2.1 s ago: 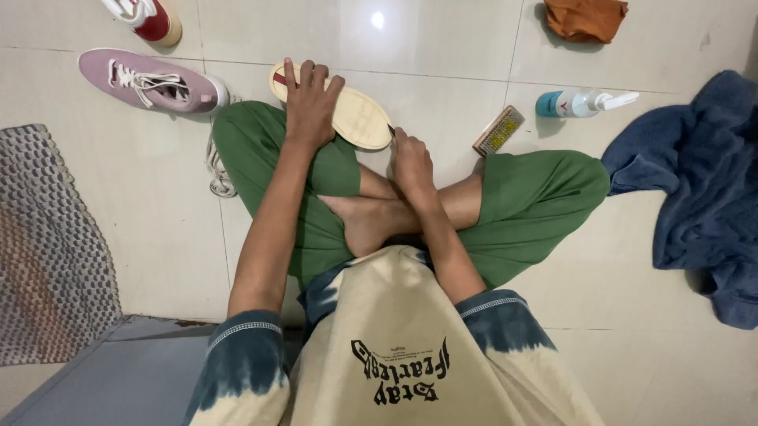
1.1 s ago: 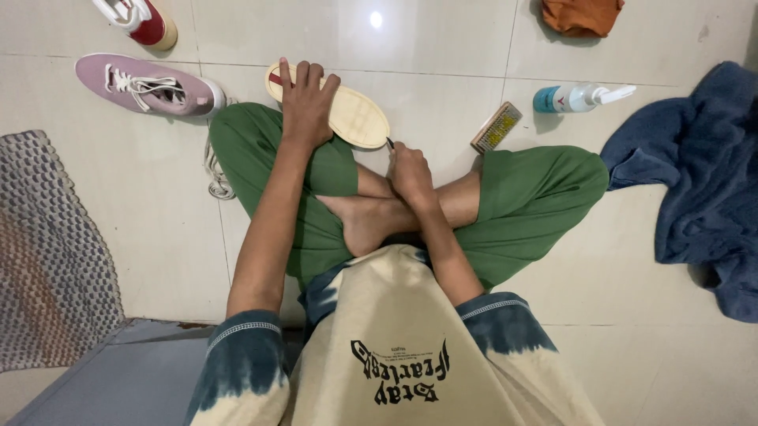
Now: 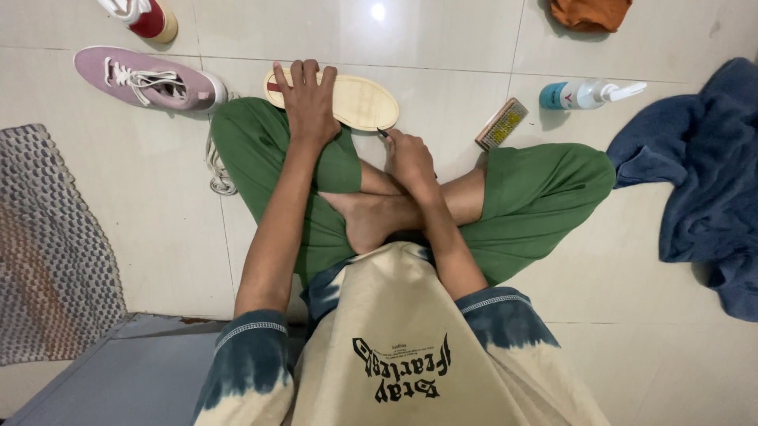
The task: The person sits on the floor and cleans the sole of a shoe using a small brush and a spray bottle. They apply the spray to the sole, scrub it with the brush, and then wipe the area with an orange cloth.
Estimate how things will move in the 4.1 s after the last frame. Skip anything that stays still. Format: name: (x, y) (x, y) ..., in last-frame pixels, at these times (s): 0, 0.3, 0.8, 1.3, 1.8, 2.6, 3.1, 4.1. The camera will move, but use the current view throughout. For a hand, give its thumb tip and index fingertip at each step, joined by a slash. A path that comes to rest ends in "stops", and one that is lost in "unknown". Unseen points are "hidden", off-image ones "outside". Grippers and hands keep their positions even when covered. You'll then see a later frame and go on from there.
thin black brush: (407, 154) (416, 143) (445, 132) (420, 141) (416, 144) (457, 121) (459, 123) (415, 132)
right hand: (392, 140)/(383, 140) (402, 132)/(395, 140) (438, 126)/(430, 116) (414, 133)/(406, 129) (418, 128)/(406, 128) (440, 120)/(437, 121) (445, 119)/(445, 118) (411, 131)/(406, 107)

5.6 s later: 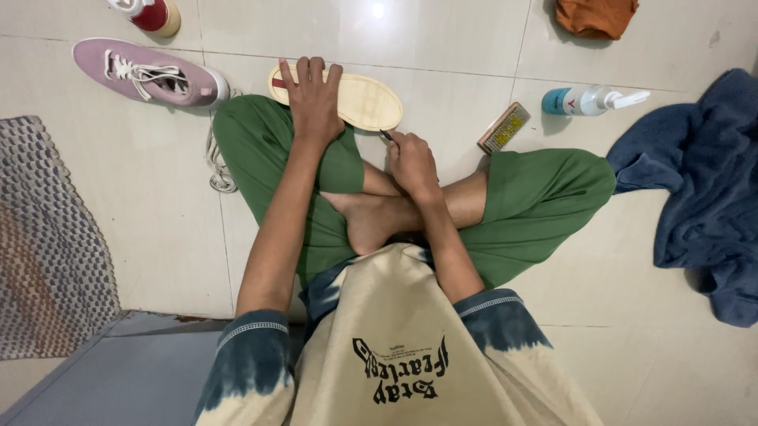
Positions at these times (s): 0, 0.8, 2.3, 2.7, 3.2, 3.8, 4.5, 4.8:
thin black brush: (409, 154) (418, 157) (428, 133) (422, 122) (422, 135) (439, 122) (419, 129) (415, 131)
right hand: (397, 144)/(387, 129) (406, 143)/(400, 129) (419, 122)/(411, 110) (407, 113)/(399, 96) (414, 126)/(405, 118) (450, 117)/(444, 119) (432, 132)/(428, 130) (425, 134)/(422, 132)

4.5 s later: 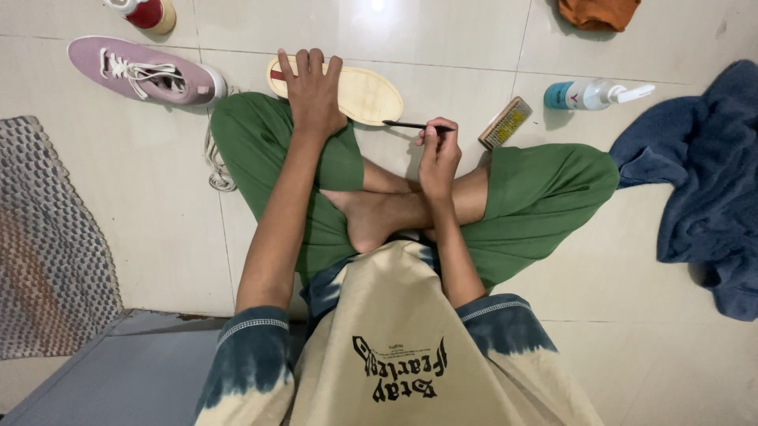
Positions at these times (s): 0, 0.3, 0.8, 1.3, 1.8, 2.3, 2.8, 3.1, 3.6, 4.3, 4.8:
red and white sneaker with cream sole: (334, 90) (335, 91) (335, 91) (336, 91) (325, 80) (319, 75) (321, 77) (322, 78) (321, 74) (321, 69) (320, 65)
thin black brush: (419, 125) (415, 127) (450, 121) (609, 115) hidden hidden hidden hidden hidden hidden hidden
spray bottle with blue liquid: (589, 95) (589, 95) (589, 95) (591, 99) (571, 118) (399, 164) (387, 154) (386, 149) (398, 160) (394, 168) (398, 168)
left hand: (325, 108)/(332, 69) (326, 109)/(332, 70) (334, 115)/(333, 69) (332, 107)/(334, 66) (321, 99)/(312, 55) (325, 87)/(303, 50) (324, 89)/(304, 53) (322, 93)/(304, 52) (325, 87)/(303, 49) (320, 90)/(306, 44) (318, 86)/(306, 40)
right hand: (432, 128)/(428, 126) (426, 130)/(423, 128) (460, 124)/(455, 119) (569, 94)/(647, 95) (584, 98)/(618, 77) (384, 140)/(383, 110) (371, 123)/(370, 106) (370, 119)/(369, 102) (386, 131)/(388, 109) (380, 143)/(380, 123) (384, 145)/(384, 124)

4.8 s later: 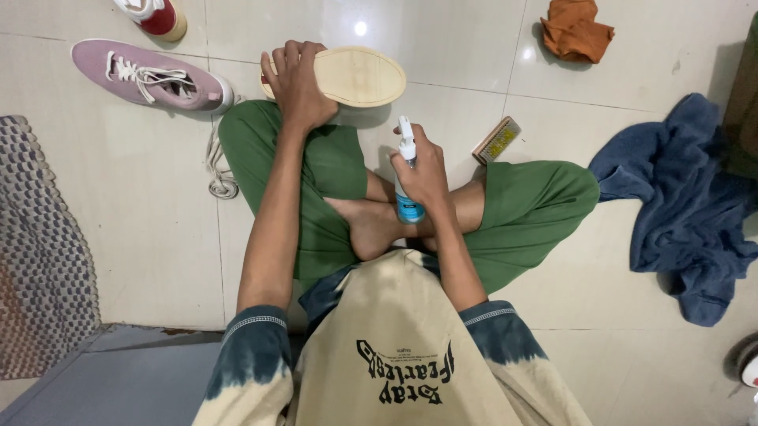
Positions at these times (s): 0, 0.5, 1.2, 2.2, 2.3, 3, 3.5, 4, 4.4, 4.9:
red and white sneaker with cream sole: (333, 77) (333, 74) (334, 73) (335, 80) (335, 81) (335, 82) (338, 86) (346, 93) (347, 101) (349, 104)
thin black brush: hidden hidden hidden hidden hidden hidden hidden (557, 150) (504, 180) (449, 164)
spray bottle with blue liquid: (409, 175) (406, 172) (405, 168) (402, 167) (402, 166) (475, 137) (510, 131) (536, 114) stops
left hand: (330, 97)/(321, 53) (328, 95)/(319, 51) (329, 93)/(319, 51) (334, 97)/(325, 56) (332, 98)/(324, 55) (333, 100)/(325, 58) (335, 104)/(330, 58) (343, 114)/(344, 67) (334, 116)/(348, 78) (335, 116)/(348, 84)
right hand: (397, 153)/(396, 133) (392, 150)/(392, 130) (390, 144)/(392, 128) (389, 144)/(391, 138) (390, 143)/(391, 134) (479, 128)/(496, 109) (515, 125)/(541, 109) (543, 151)/(555, 150) (525, 168)/(519, 155) (469, 157)/(449, 159)

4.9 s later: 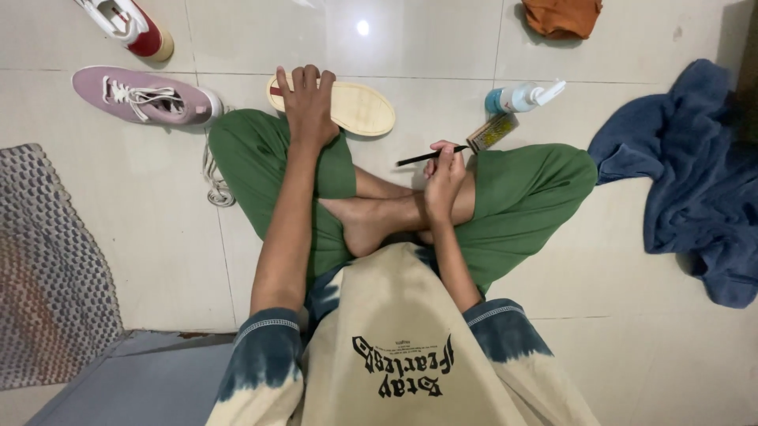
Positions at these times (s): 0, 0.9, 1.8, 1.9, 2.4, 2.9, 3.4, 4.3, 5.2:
thin black brush: (431, 155) (404, 150) (409, 144) (412, 143) (420, 139) (413, 144) (423, 133) (413, 128) (404, 123)
right hand: (450, 147)/(432, 150) (402, 148)/(401, 151) (404, 139)/(404, 145) (407, 139)/(408, 144) (415, 134)/(415, 138) (409, 139)/(408, 144) (417, 131)/(415, 127) (408, 122)/(407, 127) (401, 111)/(395, 129)

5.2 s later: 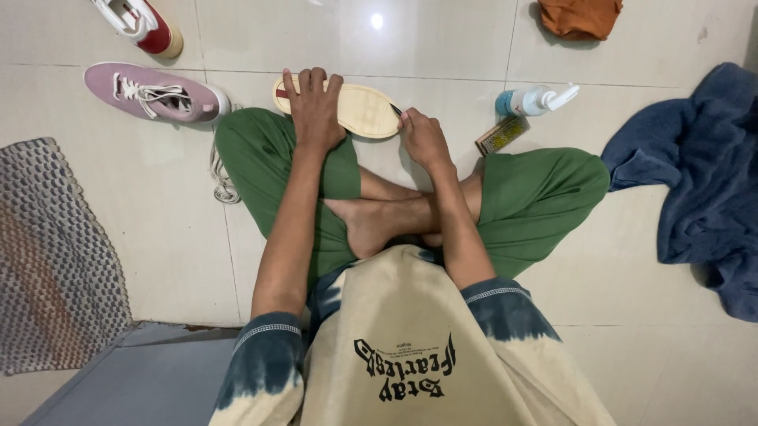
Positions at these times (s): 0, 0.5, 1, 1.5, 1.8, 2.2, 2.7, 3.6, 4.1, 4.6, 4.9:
thin black brush: (411, 127) (420, 147) (413, 158) (415, 152) (421, 152) (408, 159) (408, 159) (426, 144) (439, 127) (427, 112) (430, 135)
right hand: (407, 115)/(401, 132) (413, 136)/(410, 155) (405, 145)/(407, 158) (404, 141)/(401, 156) (411, 137)/(412, 152) (395, 143)/(395, 152) (396, 142)/(394, 151) (408, 133)/(407, 150) (419, 120)/(413, 134) (407, 105)/(403, 115) (410, 119)/(411, 131)

